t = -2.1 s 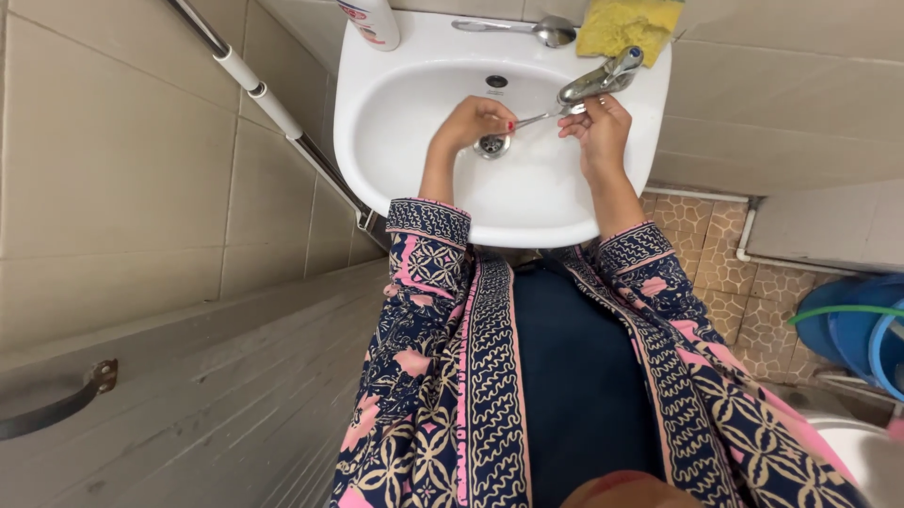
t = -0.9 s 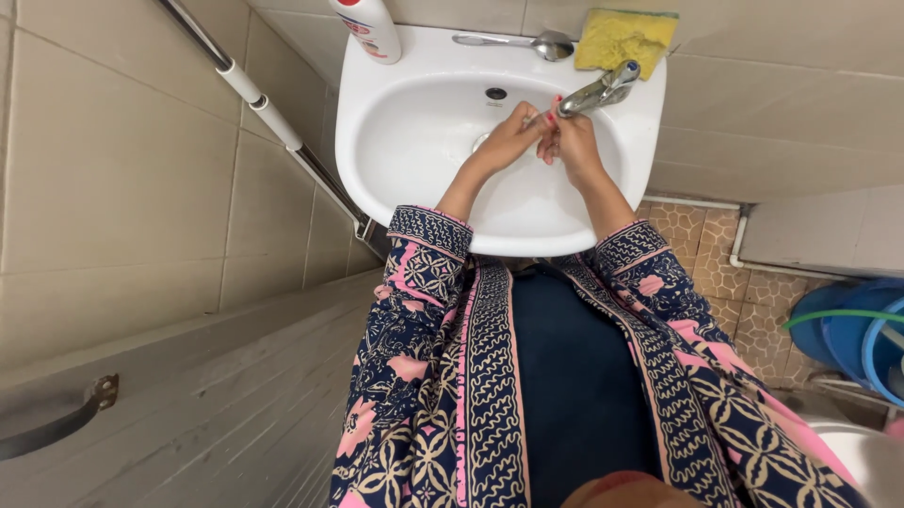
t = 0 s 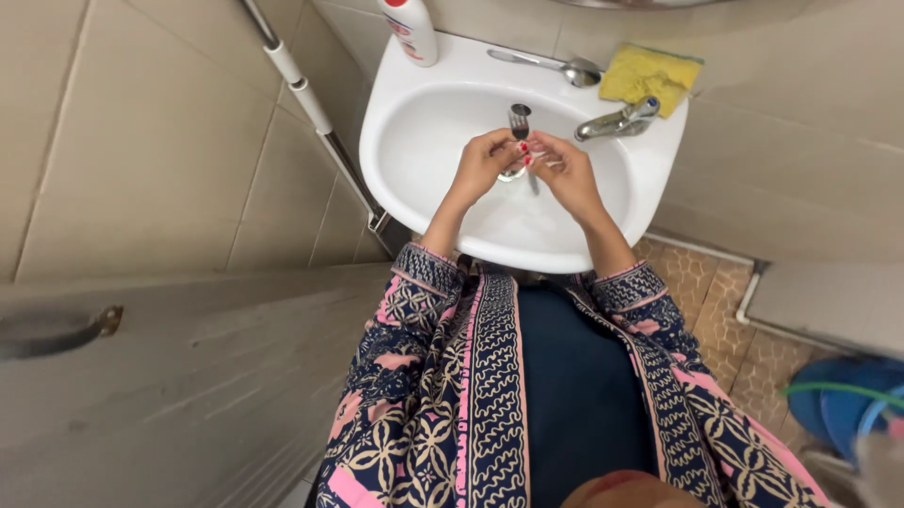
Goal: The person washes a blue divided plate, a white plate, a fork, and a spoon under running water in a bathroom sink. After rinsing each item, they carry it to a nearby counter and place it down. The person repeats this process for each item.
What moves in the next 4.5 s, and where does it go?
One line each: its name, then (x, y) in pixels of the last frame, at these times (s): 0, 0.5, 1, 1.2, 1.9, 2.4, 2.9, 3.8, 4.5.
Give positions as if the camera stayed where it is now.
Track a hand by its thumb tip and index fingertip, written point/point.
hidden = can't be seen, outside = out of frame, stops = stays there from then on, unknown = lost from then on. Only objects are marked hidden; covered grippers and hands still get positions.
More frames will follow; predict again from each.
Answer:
metal fork: (525, 151) (488, 166) (476, 176) (488, 189) (525, 163) (359, 419) outside outside outside
left hand: (523, 147)/(527, 139) (492, 161)/(481, 143) (470, 158)/(482, 150) (481, 158)/(495, 166) (509, 147)/(518, 134) (343, 430)/(334, 400) outside outside outside
right hand: (530, 161)/(534, 132) (497, 183)/(494, 173) (496, 196)/(489, 188) (506, 208)/(494, 201) (533, 177)/(525, 169) (396, 376)/(384, 380) outside outside outside

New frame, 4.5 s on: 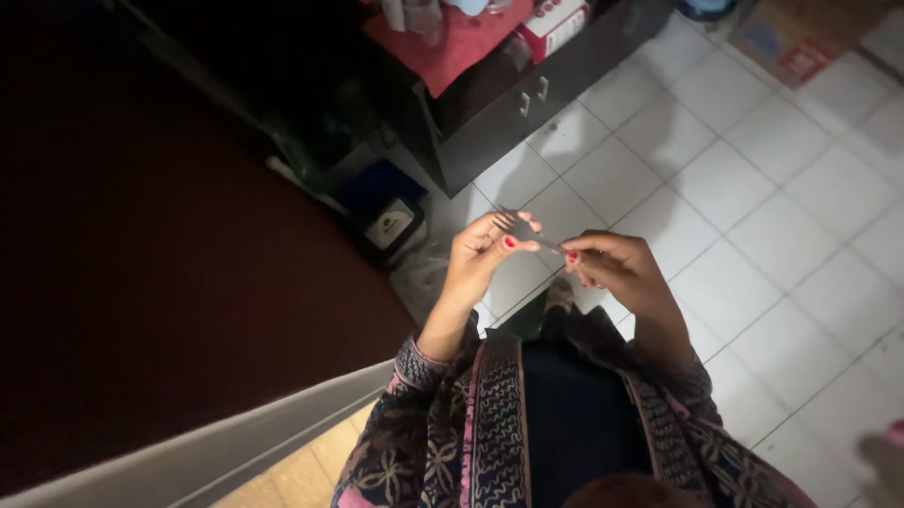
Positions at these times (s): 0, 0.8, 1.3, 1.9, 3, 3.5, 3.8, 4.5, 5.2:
metal fork: (544, 243) (490, 49) (454, 11) (456, 4) hidden hidden hidden hidden hidden
left hand: (515, 237)/(526, 218) (479, 61)/(479, 55) (464, 44)/(450, 31) (470, 66)/(465, 58) outside outside outside outside outside
right hand: (574, 260)/(561, 250) (515, 73)/(507, 71) (459, 28)/(459, 21) (510, 35)/(503, 23) outside outside outside outside outside

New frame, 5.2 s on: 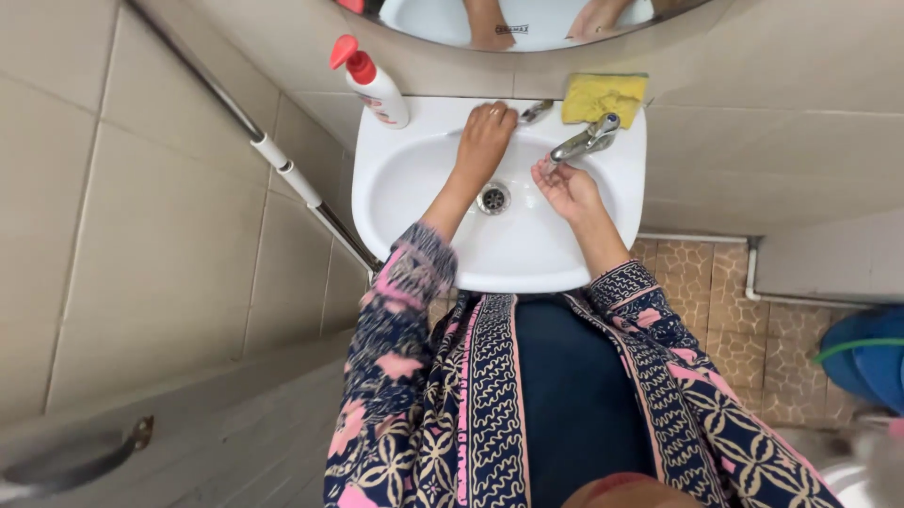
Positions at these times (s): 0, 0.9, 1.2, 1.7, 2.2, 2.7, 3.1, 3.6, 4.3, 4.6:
metal spoon: (504, 123) (517, 177) (530, 156) (524, 154) (525, 174) (498, 150) (505, 186) (522, 169) (478, 170) (500, 171)
left hand: (513, 123)/(512, 115) (536, 155)/(540, 175) (544, 169)/(539, 189) (531, 170)/(527, 188) (526, 183)/(536, 161) (508, 154)/(515, 157) (538, 172)/(550, 166) (549, 166)/(566, 162) (491, 174)/(502, 172) (522, 180)/(527, 176)
right hand: (558, 162)/(546, 156) (534, 158)/(537, 159) (539, 160)/(538, 132) (528, 152)/(532, 148) (551, 145)/(546, 149) (560, 159)/(545, 155) (525, 96)/(510, 106) (539, 68)/(533, 69) (543, 146)/(540, 145) (528, 102)/(515, 98)

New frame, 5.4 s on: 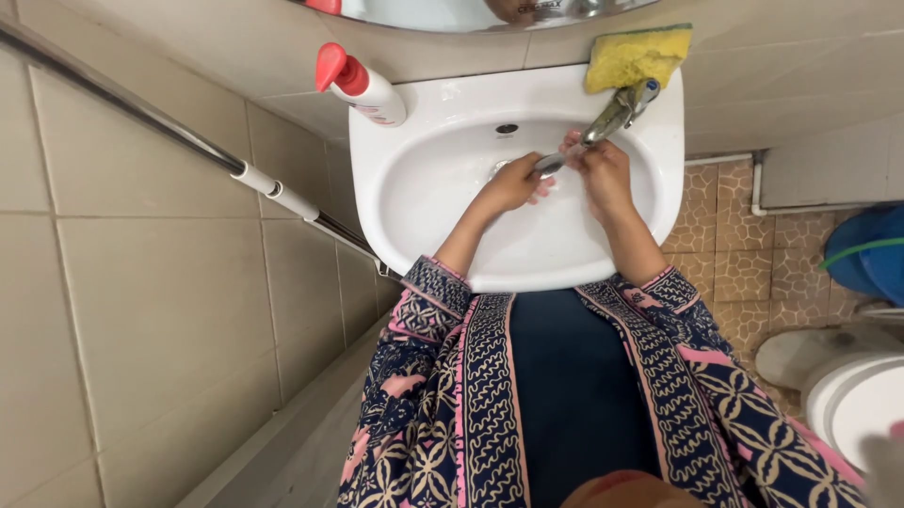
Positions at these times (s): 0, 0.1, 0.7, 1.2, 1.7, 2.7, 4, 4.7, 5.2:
metal spoon: (528, 176) (506, 184) (544, 166) (550, 168) (537, 175) (575, 207) outside outside outside
left hand: (541, 172)/(551, 166) (516, 180)/(527, 171) (568, 150)/(578, 142) (527, 196)/(532, 192) (535, 168)/(537, 163) (578, 211)/(582, 202) outside outside outside
right hand: (581, 142)/(571, 135) (581, 139)/(565, 136) (575, 149)/(572, 151) (598, 140)/(590, 140) (538, 171)/(532, 151) (574, 214)/(565, 208) outside outside outside

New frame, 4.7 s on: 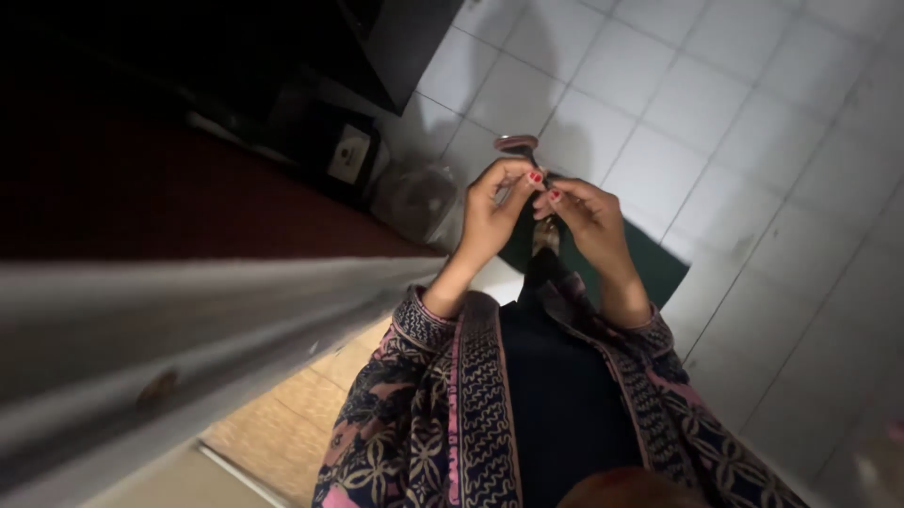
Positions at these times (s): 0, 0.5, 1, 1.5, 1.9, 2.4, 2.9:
metal spoon: (535, 172) outside outside outside outside hidden hidden
left hand: (535, 176)/(538, 168) outside outside outside outside (412, 24)/(397, 8) (287, 455)/(263, 456)
right hand: (545, 195)/(542, 188) outside outside outside outside outside (300, 377)/(291, 377)

